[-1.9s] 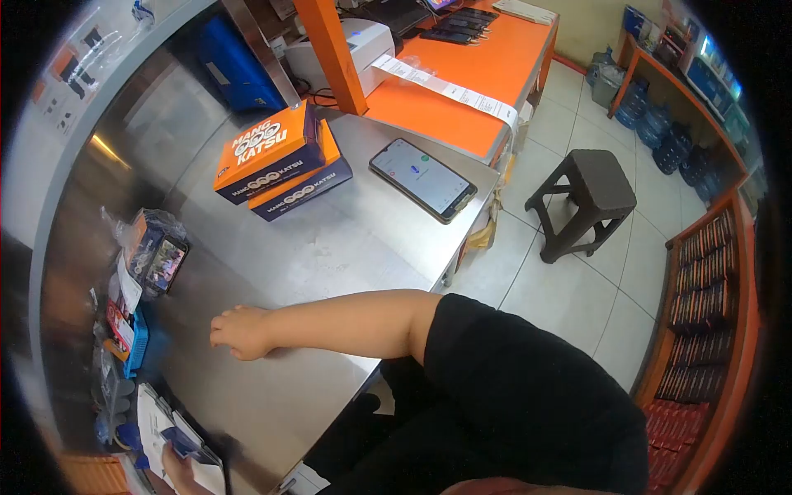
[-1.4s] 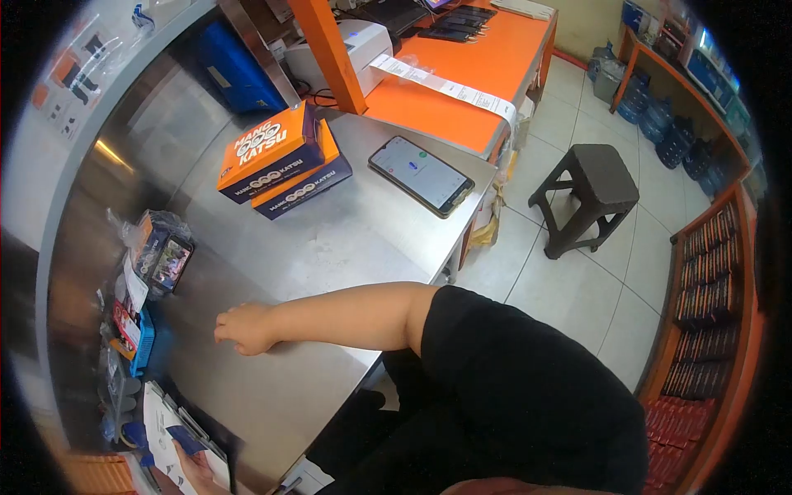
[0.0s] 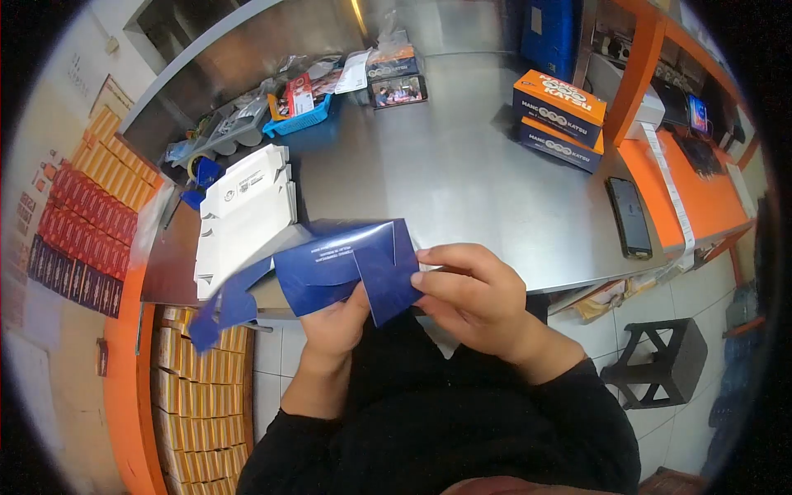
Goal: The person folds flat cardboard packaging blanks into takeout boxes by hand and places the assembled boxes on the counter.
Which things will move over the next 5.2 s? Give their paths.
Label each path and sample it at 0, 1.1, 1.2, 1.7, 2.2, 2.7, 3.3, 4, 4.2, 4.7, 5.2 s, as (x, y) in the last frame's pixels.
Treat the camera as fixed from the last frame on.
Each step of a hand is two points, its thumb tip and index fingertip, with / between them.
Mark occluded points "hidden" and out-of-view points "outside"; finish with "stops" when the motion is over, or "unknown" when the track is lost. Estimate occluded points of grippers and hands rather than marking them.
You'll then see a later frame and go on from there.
orange and blue cardboard takeout box: (324, 270) (307, 339) (336, 335) (336, 271) (429, 246) (321, 235) (254, 165) (366, 140) (376, 149) (354, 136) (359, 147)
left hand: (374, 284)/(351, 241) (396, 313)/(378, 263) (391, 324)/(374, 270) (386, 272)/(350, 231) (413, 354)/(446, 312) (279, 319)/(313, 275) (273, 156)/(259, 135) (423, 143)/(423, 133) (427, 154)/(424, 137) (407, 116)/(397, 102) (364, 209)/(376, 199)
right hand: (419, 301)/(416, 279) (386, 321)/(389, 301) (390, 306)/(393, 290) (400, 280)/(385, 242) (533, 200)/(518, 190) (376, 346)/(359, 349) (363, 177)/(357, 158) (429, 100)/(443, 102) (449, 89)/(454, 87) (404, 100)/(409, 100) (437, 68)/(426, 61)

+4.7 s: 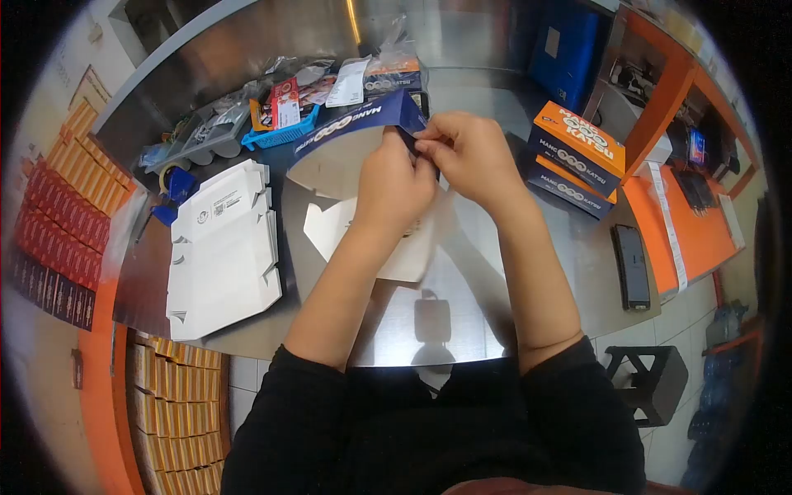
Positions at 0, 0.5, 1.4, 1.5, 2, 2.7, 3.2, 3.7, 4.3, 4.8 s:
orange and blue cardboard takeout box: (353, 179) (360, 197) (413, 329) (412, 327) (410, 324) (404, 328) (393, 356) (419, 417) (408, 417) (399, 409)
left hand: (421, 158)/(409, 137) (364, 278)/(379, 266) (390, 379)/(399, 303) (390, 377)/(399, 297) (381, 373)/(394, 320) (362, 367)/(384, 335) (384, 447)/(308, 342) (431, 454)/(382, 390) (418, 463)/(371, 372) (404, 456)/(395, 398)
right hand: (422, 142)/(427, 141) (508, 136)/(484, 115) (455, 379)/(430, 335) (453, 377)/(429, 334) (458, 349)/(433, 334) (456, 368)/(435, 343) (466, 320)/(452, 290) (460, 438)/(440, 403) (448, 468)/(414, 451) (487, 446)/(457, 435)

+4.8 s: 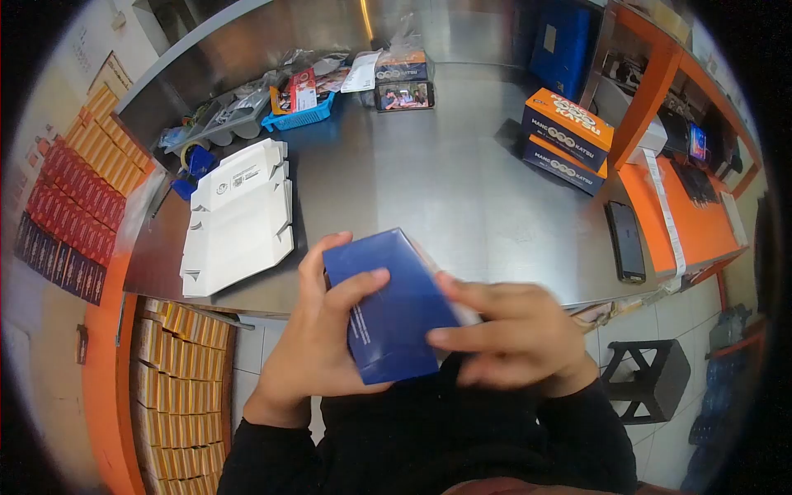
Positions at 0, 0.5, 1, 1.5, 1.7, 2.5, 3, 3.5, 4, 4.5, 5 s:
orange and blue cardboard takeout box: (394, 306) (401, 299) (370, 276) (379, 265) (354, 259) (392, 237) (399, 202) (407, 181) stops
left hand: (398, 373)/(389, 286) (395, 383)/(359, 258) (364, 346)/(390, 278) (345, 306)/(377, 276) (346, 299)/(375, 268) (431, 304)/(434, 293) (377, 193)/(378, 160) (382, 200)/(377, 163) (382, 207)/(381, 174) stops
right hand: (478, 353)/(447, 330) (427, 403)/(386, 346) (419, 348)/(391, 292) (427, 321)/(430, 291) (423, 329)/(397, 300) (426, 291)/(408, 236) (438, 245)/(410, 215) (445, 214)/(426, 193) stops

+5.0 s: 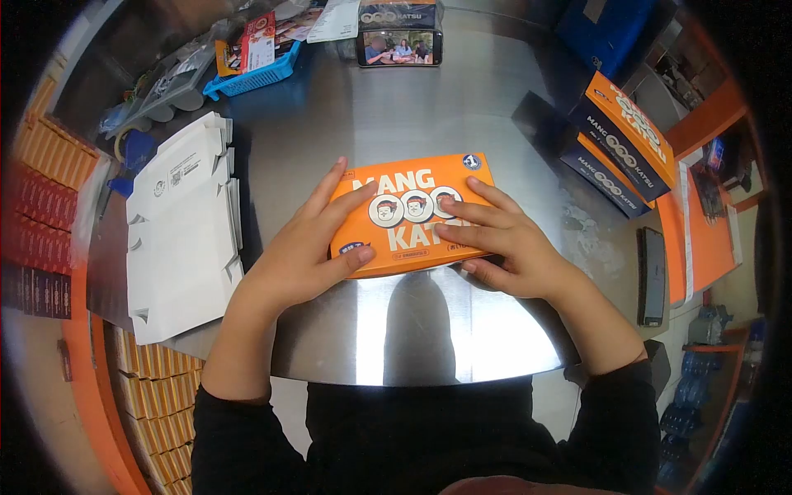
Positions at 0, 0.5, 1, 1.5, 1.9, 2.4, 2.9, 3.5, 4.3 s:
orange and blue cardboard takeout box: (410, 214) (410, 214) (410, 214) (415, 206) (412, 175) (409, 173) (409, 171) (413, 184) (397, 159)
right hand: (469, 265)/(439, 233) (468, 265)/(439, 234) (468, 263)/(439, 233) (505, 197)/(501, 188) (517, 195)/(507, 178) (512, 195)/(500, 178) (517, 193)/(499, 174) (523, 195)/(505, 177) (531, 212)/(502, 176)

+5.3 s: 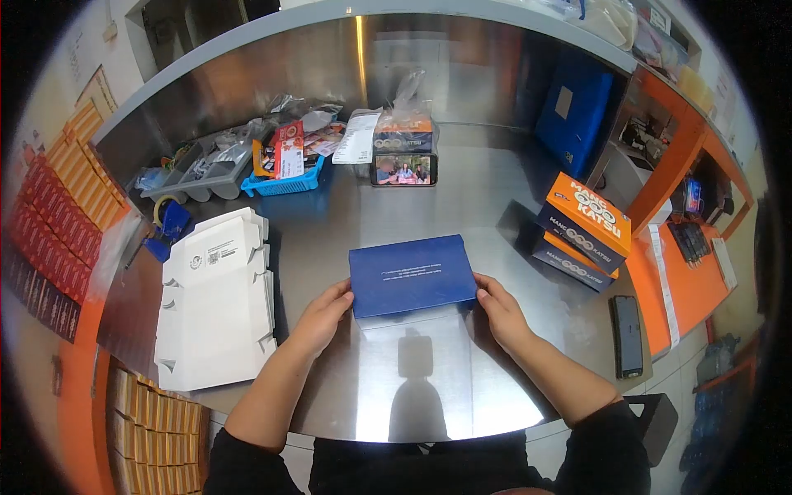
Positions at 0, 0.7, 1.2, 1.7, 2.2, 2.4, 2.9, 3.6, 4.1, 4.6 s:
left hand: (349, 293)/(351, 281) (347, 290)/(346, 275) (352, 290)/(349, 275) (349, 293)/(346, 275) (352, 293)/(346, 274) (352, 295)/(346, 271) (336, 282)/(342, 266) (359, 300)/(347, 272) (353, 301)/(335, 255) (339, 286)/(338, 262)
right hand: (480, 291)/(471, 276) (478, 290)/(467, 284) (468, 296)/(466, 282) (468, 295)/(467, 282) (467, 295)/(468, 282) (468, 297)/(470, 279) (493, 289)/(479, 260) (468, 299)/(465, 272) (485, 295)/(479, 259) (491, 297)/(485, 257)

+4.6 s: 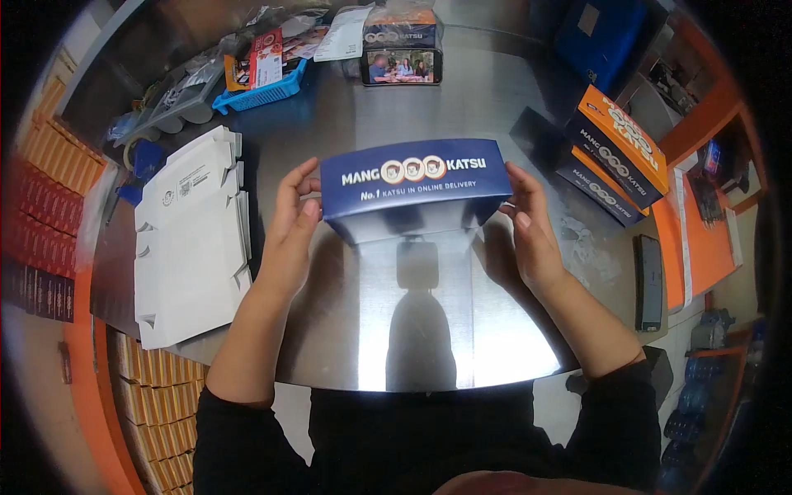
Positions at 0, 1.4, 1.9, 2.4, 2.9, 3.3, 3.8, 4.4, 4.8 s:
right hand: (522, 215)/(509, 164) (479, 229)/(474, 192) stops

